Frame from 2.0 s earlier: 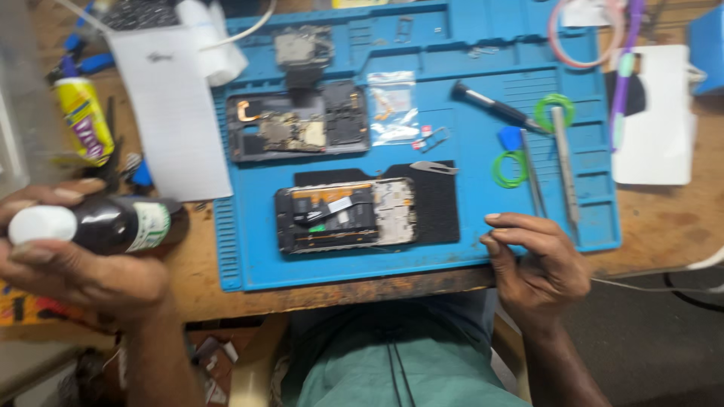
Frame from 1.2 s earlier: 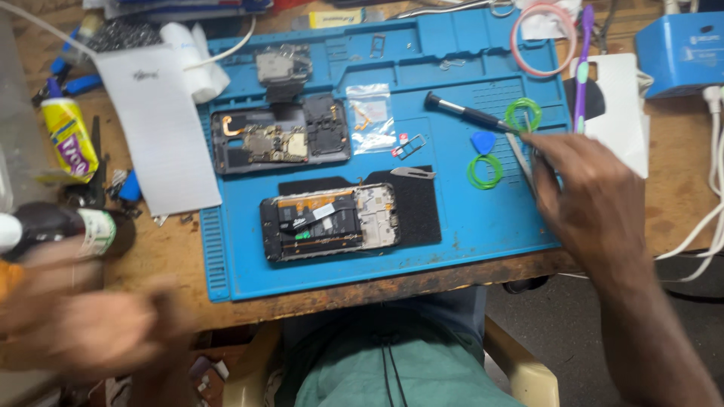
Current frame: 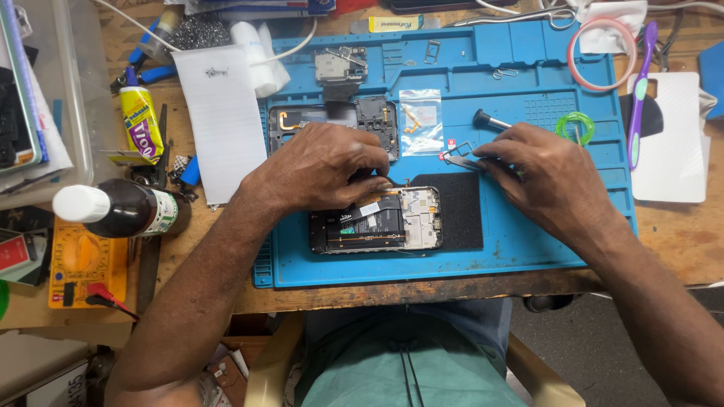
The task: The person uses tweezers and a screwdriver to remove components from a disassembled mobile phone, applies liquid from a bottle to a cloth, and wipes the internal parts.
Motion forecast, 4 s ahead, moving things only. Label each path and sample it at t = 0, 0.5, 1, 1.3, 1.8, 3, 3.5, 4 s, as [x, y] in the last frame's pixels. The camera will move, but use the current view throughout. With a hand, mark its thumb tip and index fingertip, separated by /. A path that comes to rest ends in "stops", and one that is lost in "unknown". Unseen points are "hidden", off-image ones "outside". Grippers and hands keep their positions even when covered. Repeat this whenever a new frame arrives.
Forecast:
metal tweezers: [617, 164] [617, 164] [617, 164] [617, 164] hidden [606, 187] [688, 207] [544, 195]
small scalpel blade: [464, 163] [464, 160] [471, 155] [474, 153] [480, 149] stops
SIM card tray: [460, 150] [455, 153] [466, 143] [473, 138] [482, 130] stops
left hand: [385, 191]/[378, 180] [380, 208]/[376, 182] [381, 202]/[376, 180] [380, 183]/[371, 164] [369, 222]/[376, 192] [368, 248]/[373, 220] [362, 250]/[366, 223] [372, 232]/[370, 220]
right hand: [486, 171]/[484, 156] [475, 165]/[477, 151] [464, 131]/[468, 125] [451, 158]/[460, 149] [525, 183]/[531, 163] [614, 220]/[618, 187] [628, 209]/[645, 182] [533, 199]/[537, 187]

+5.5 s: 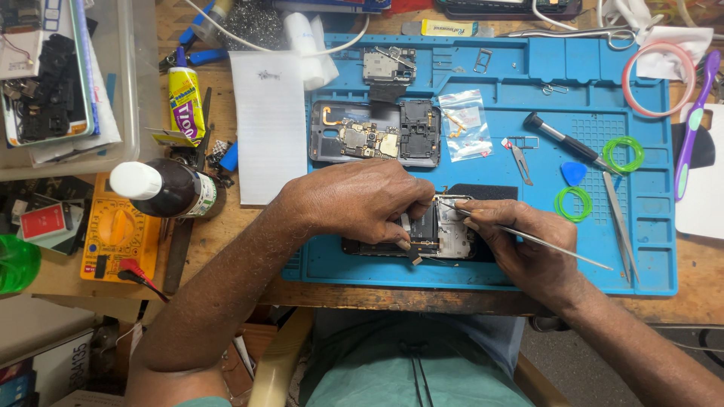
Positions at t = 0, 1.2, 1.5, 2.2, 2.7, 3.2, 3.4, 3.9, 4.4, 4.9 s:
metal tweezers: [526, 236] [529, 197] [541, 196] [539, 205] [539, 208] [546, 202] [545, 204] [546, 200] [542, 206] [543, 212]
right hand: [477, 223]/[477, 216] [471, 206]/[476, 198] [476, 203]/[481, 195] [474, 211]/[480, 204] [475, 212]/[481, 206] [479, 209]/[483, 204] [477, 211]/[483, 205] [478, 208]/[484, 203] [475, 212]/[482, 206] [479, 214]/[485, 207]

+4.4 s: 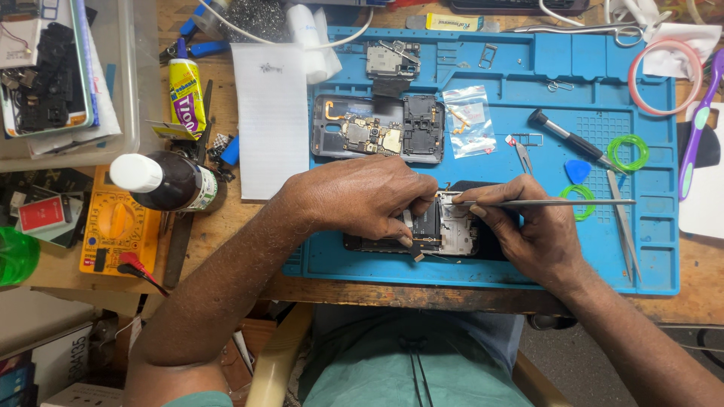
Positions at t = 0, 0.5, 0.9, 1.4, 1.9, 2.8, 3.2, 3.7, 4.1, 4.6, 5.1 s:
metal tweezers: [545, 202] [546, 209] [543, 209] [545, 213] [542, 220] [545, 216] [546, 213] [545, 211] [545, 209] [536, 214] [546, 212]

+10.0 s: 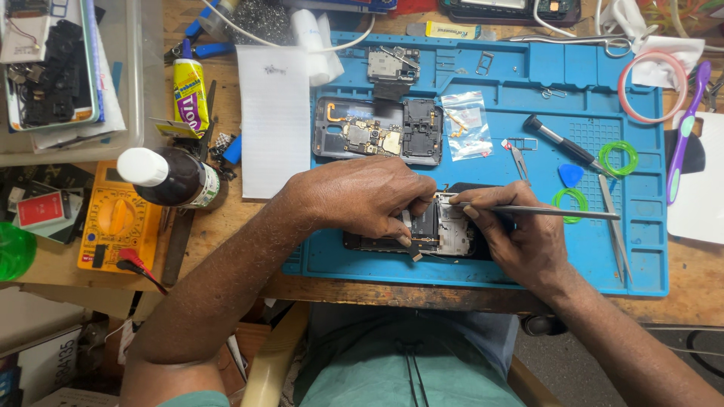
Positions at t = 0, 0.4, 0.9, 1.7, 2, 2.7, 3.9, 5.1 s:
opened phone frame with battery: [409, 224] [417, 223] [421, 222] [417, 219] [417, 220] [417, 220] [415, 221] [428, 273]
metal tweezers: [535, 210] [590, 194] [588, 295] stops
purple toothbrush: [687, 130] [687, 130] [687, 130] [548, 214] [463, 201] [466, 213] [478, 217] [571, 207]
left hand: [406, 246]/[407, 214] [411, 243]/[413, 214] [416, 247]/[410, 207] [410, 237]/[410, 208] [411, 238]/[411, 207] [412, 238]/[413, 206] [412, 238]/[413, 206] [394, 320]/[418, 239]
right hand: [472, 210]/[479, 203] [514, 206]/[530, 186] [662, 223]/[664, 210] [553, 239]/[539, 194] [523, 239]/[472, 191] [535, 241]/[472, 195] [541, 236]/[502, 203] [561, 236]/[561, 215]

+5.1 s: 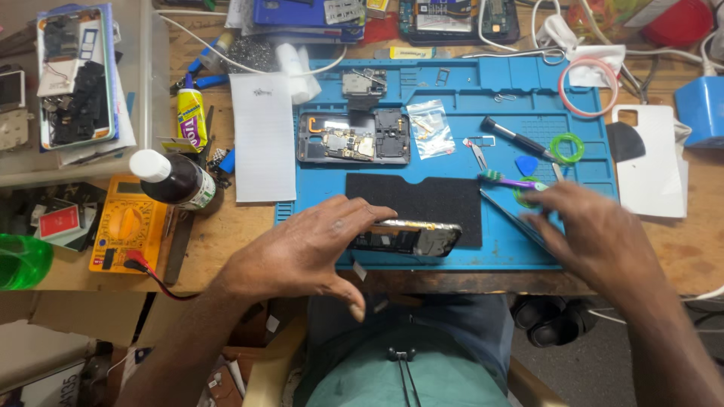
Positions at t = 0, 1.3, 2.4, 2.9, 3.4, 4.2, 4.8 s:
opened phone frame with battery: [402, 239] [356, 223] [400, 204] [397, 196] [398, 196] [402, 198] [391, 188]
purple toothbrush: [529, 185] hidden [580, 213] stops
small scalpel blade: [480, 157] [479, 151] hidden [395, 192] [393, 191] [397, 187] [400, 190]
left hand: [375, 283]/[390, 209] [295, 220]/[366, 178] [351, 179]/[364, 177] [362, 176]/[370, 166] stops
right hand: [530, 216]/[528, 199] [491, 147]/[486, 136] [467, 214]/[466, 199] [417, 182]/[422, 175] [414, 185]/[418, 175] [415, 180]/[419, 172] [413, 188]/[420, 178]

